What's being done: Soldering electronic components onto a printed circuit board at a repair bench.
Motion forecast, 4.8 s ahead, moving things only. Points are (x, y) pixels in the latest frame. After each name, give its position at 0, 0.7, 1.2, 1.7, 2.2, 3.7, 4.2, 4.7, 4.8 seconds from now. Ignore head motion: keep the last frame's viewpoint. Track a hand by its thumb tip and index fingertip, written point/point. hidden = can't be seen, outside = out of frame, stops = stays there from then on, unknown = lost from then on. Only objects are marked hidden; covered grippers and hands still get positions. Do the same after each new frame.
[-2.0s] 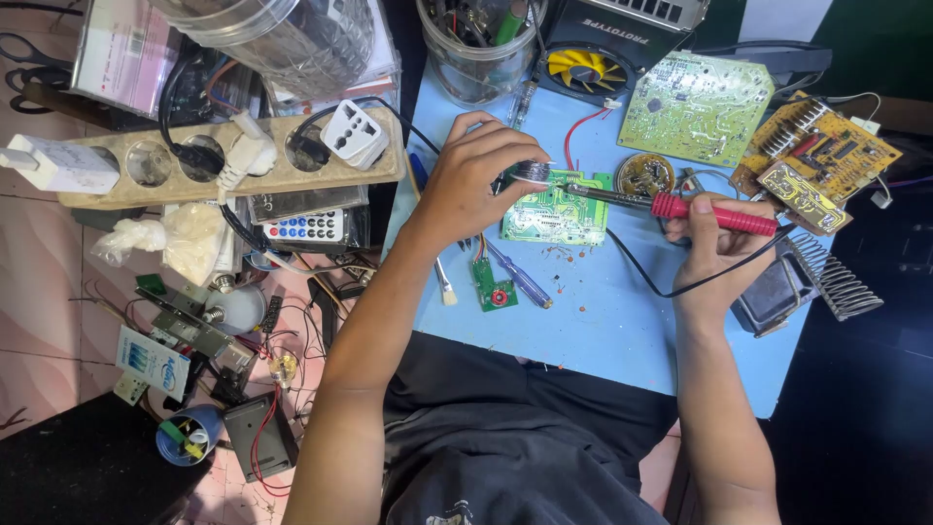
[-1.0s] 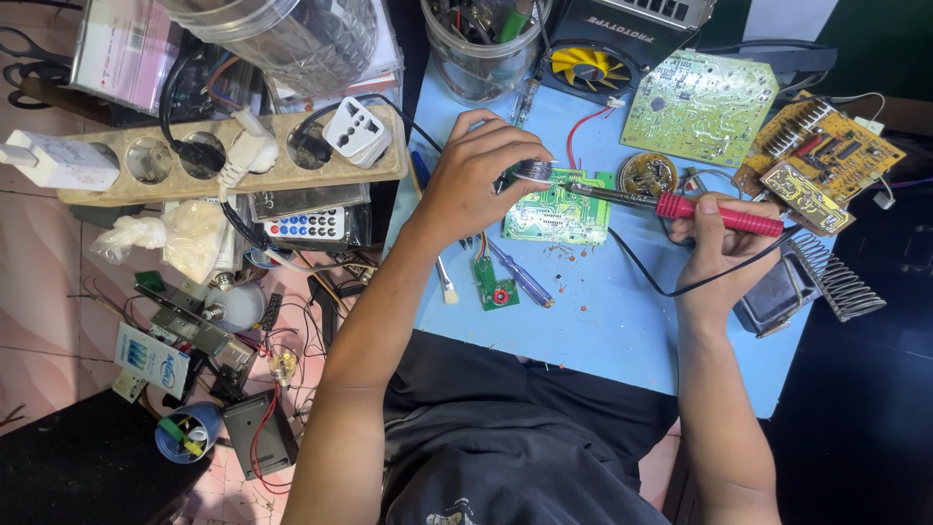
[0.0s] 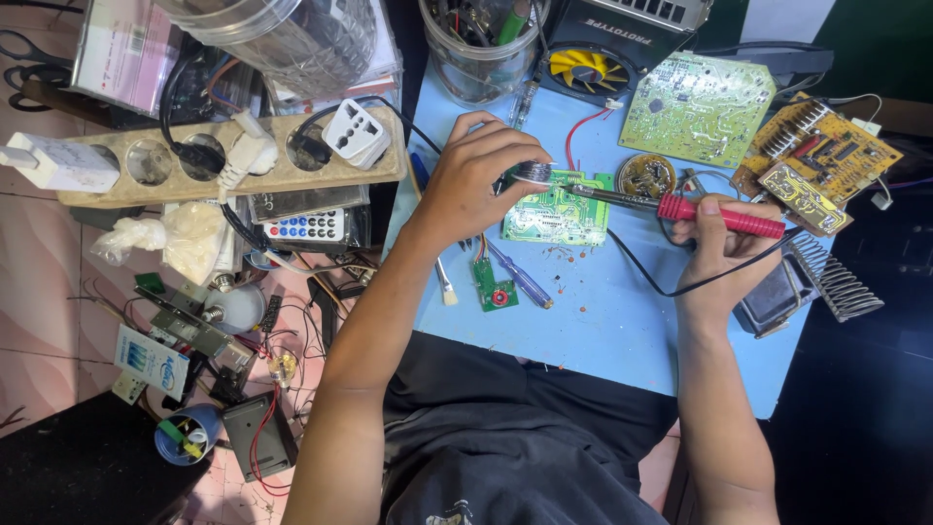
red-handled soldering iron: (676, 209) (675, 207) (674, 208) (678, 208) (675, 209) (691, 209) (700, 204) stops
right hand: (710, 198)/(717, 210) (709, 195)/(717, 207) (709, 197)/(715, 209) (711, 197)/(718, 209) (710, 196)/(716, 208) (733, 200)/(738, 215) (757, 199)/(748, 223) (766, 200)/(746, 228) (768, 199)/(747, 230)

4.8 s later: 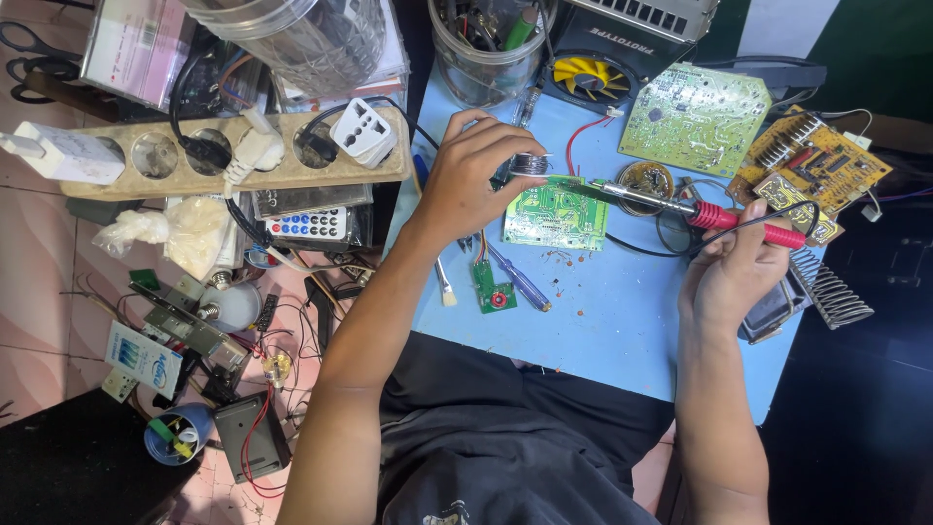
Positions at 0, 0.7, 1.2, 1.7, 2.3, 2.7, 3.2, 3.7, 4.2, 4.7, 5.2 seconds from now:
red-handled soldering iron: (703, 213) (672, 217) (675, 216) (683, 217) (676, 220) stops
small spool of solder wire: (529, 165) (532, 164) (534, 164) (540, 177) (546, 195) stops
left hand: (549, 179)/(542, 155) (550, 180)/(547, 148) (551, 183)/(551, 152) (552, 192)/(556, 169) (561, 211)/(567, 188) stops
right hand: (764, 207)/(743, 237) (709, 204)/(709, 218) (713, 206)/(715, 218) (721, 211)/(729, 225) (714, 211)/(720, 223) stops

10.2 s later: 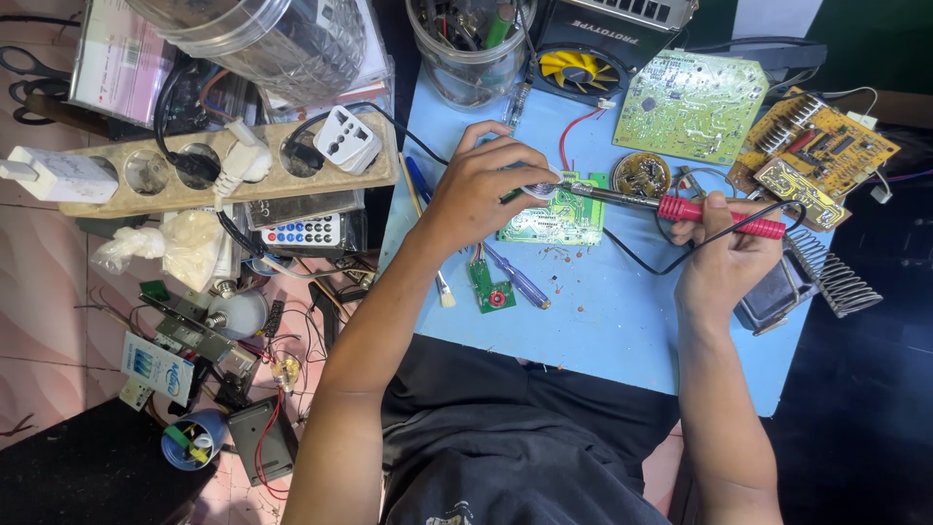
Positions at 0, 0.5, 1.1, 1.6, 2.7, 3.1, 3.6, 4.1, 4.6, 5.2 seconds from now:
small spool of solder wire: (539, 190) (537, 188) (534, 187) (535, 188) (532, 185) (522, 175) stops
left hand: (552, 201)/(558, 182) (549, 200)/(555, 183) (546, 197)/(552, 178) (548, 199)/(552, 180) (545, 197)/(549, 175) (539, 189)/(542, 165) stops
right hand: (719, 194)/(714, 211) (717, 195)/(718, 211) (713, 195)/(709, 210) (709, 194)/(703, 211) (718, 198)/(709, 232) (724, 193)/(734, 226) (714, 193)/(711, 213) stops

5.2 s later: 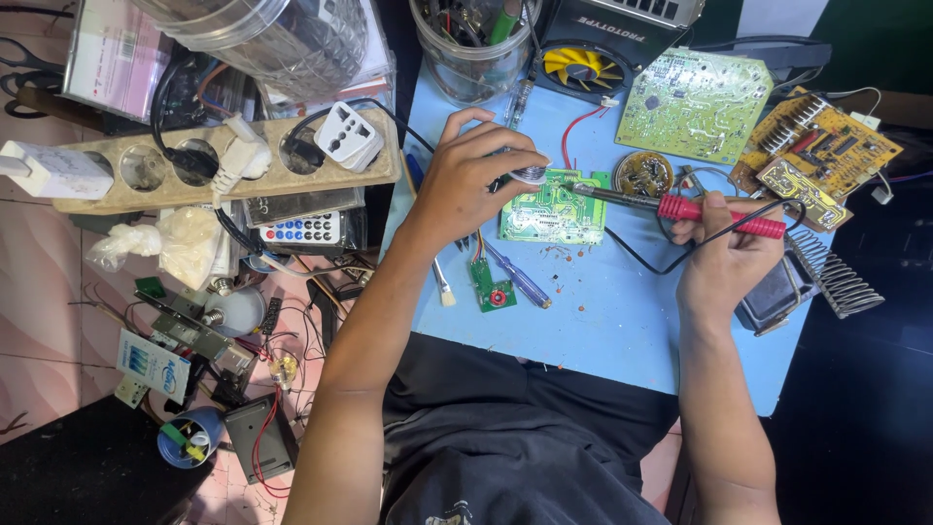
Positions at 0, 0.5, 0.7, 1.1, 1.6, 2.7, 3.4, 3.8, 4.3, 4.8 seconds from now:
red-handled soldering iron: (675, 207) (695, 210) (722, 215) (768, 228) (730, 253) (915, 418) (923, 407) (919, 399) (917, 407) (917, 415)
small spool of solder wire: (528, 174) (523, 163) (517, 156) (519, 144) (516, 140) (527, 146) (531, 155) (540, 168) stops
green circuit board with red lead: (553, 207) (553, 207) (553, 207) (553, 207) (553, 207) (553, 207) (553, 207) (553, 207) (553, 207) (555, 251)
left hand: (542, 186)/(546, 165) (543, 181)/(540, 149) (534, 169)/(532, 145) (518, 155)/(530, 145) (519, 157)/(524, 145) (537, 163)/(531, 147) (539, 164)/(542, 152) (529, 175)/(549, 176) (530, 186)/(544, 186) (525, 282)/(569, 205)
right hand: (717, 192)/(717, 208) (739, 205)/(742, 225) (759, 223)/(769, 243) (766, 248)/(767, 251) (707, 292)/(692, 283) outside outside outside/(931, 443) (924, 439)/(926, 446) (920, 446)/(924, 449)

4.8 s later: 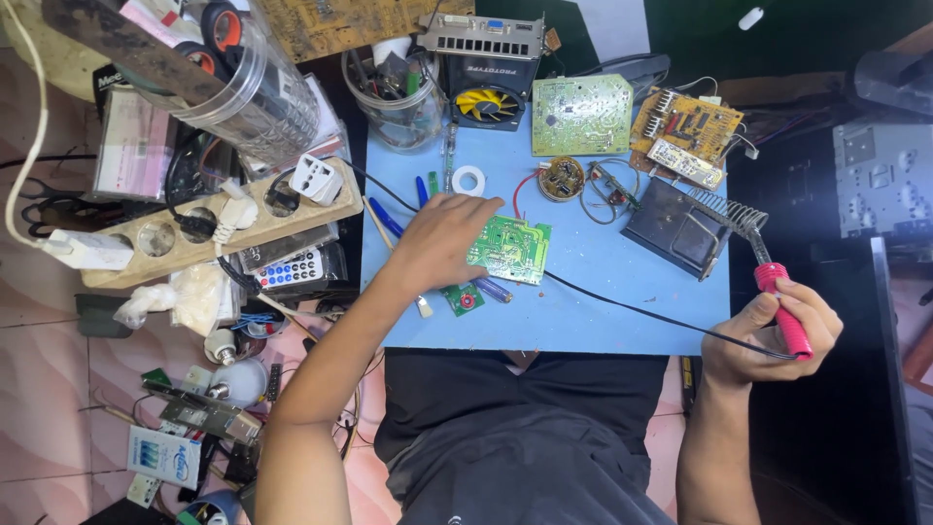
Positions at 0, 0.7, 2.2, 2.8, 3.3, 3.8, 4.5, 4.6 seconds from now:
red-handled soldering iron: (770, 276) (798, 273) (820, 295) (772, 245) (755, 226) (748, 218) (737, 213) (737, 213)
green circuit board with red lead: (506, 249) (528, 235) (524, 207) (524, 184) (529, 163) (533, 158) stops
black soldering iron stand with coil: (681, 226) (681, 226) (681, 226) (681, 226) (674, 217) stops
left hand: (483, 276)/(500, 203) (499, 270)/(530, 183) (511, 236)/(524, 153) (519, 220)/(514, 137) (522, 211)/(504, 126) stops
right hand: (776, 296)/(786, 301) (826, 294)/(831, 299) (879, 314)/(874, 320) (821, 252)/(827, 268) (795, 228)/(805, 255) (791, 213)/(804, 237) (748, 211)/(778, 218) (748, 211)/(777, 217)

